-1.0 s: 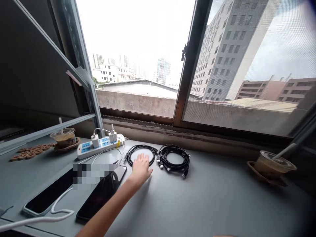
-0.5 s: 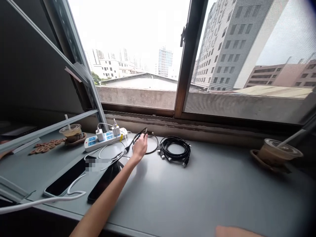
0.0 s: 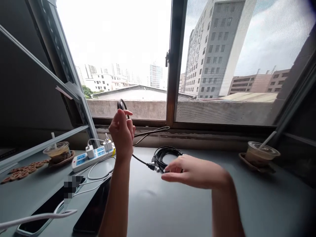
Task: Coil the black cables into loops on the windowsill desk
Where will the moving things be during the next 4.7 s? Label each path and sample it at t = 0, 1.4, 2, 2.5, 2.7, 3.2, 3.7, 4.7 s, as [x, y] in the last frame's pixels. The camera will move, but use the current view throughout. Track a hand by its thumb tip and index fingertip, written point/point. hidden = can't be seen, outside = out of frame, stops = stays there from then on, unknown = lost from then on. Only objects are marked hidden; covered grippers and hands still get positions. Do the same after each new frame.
black HDMI cable: [132, 128] [164, 131] [166, 140] [170, 137] [176, 133] [184, 128] [172, 158] [169, 128]
left hand: [121, 110]/[133, 117] [108, 111]/[118, 125] [120, 111]/[118, 135] [155, 125]/[146, 151] [144, 122]/[143, 149] [165, 129]/[163, 151] [169, 133]/[164, 148] [150, 117]/[145, 140]
right hand: [164, 183]/[175, 190] [265, 113]/[248, 115] [246, 119]/[233, 104] [176, 127]/[172, 114] [187, 123]/[185, 110] [188, 127]/[183, 114] [170, 137]/[167, 136] [179, 122]/[180, 132]

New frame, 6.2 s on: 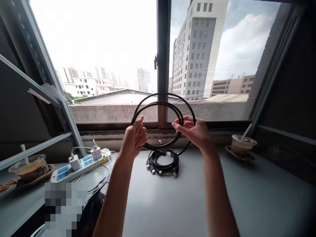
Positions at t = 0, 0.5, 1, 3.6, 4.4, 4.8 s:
black HDMI cable: [163, 122] [167, 133] [176, 135] [147, 138] [164, 132] [167, 150]
left hand: [145, 118]/[135, 136] [152, 116]/[145, 137] [166, 139]/[171, 153] [147, 131]/[150, 139] [151, 126]/[150, 139] [163, 136]/[147, 150]
right hand: [172, 124]/[177, 123] [178, 122]/[181, 134] [182, 118]/[177, 123] [157, 138]/[163, 112] [177, 125]/[173, 122] [174, 130]/[171, 132]

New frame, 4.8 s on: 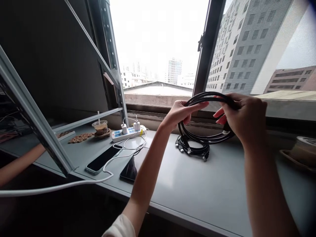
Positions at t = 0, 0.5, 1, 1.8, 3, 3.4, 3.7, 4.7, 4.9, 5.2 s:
black HDMI cable: [207, 118] [207, 104] [210, 107] [195, 114] [203, 114] [197, 121] [197, 135] [197, 139] stops
left hand: [208, 104]/[188, 115] [194, 90]/[173, 106] [192, 91]/[174, 105] [188, 101]/[174, 108] [217, 93]/[205, 110] [190, 119]/[184, 120] [187, 136]/[184, 134] [185, 137]/[183, 132] [183, 136]/[181, 132] [189, 141]/[183, 133]
right hand: [218, 101]/[214, 104] [216, 100]/[216, 109] [225, 90]/[226, 116] [212, 111]/[207, 92] [208, 107]/[213, 99] [209, 118]/[206, 118] [202, 131]/[204, 134] [205, 133]/[207, 133] [205, 135]/[207, 134] [204, 136]/[207, 136]

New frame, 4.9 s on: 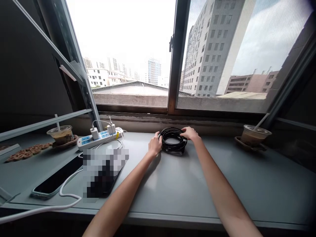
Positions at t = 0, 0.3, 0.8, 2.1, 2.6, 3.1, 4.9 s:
left hand: [161, 136]/[159, 132] [167, 140]/[161, 132] [168, 141]/[161, 133] [152, 139]/[149, 138] [156, 143]/[153, 141] [156, 144]/[154, 141] unknown
right hand: [181, 133]/[183, 132] [181, 133]/[183, 133] [178, 132]/[179, 131] [188, 136]/[190, 138] [187, 144]/[191, 146] stops

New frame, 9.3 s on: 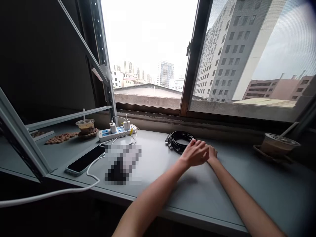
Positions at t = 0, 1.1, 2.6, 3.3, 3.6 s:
left hand: [209, 153]/[206, 152] [170, 140]/[167, 139] stops

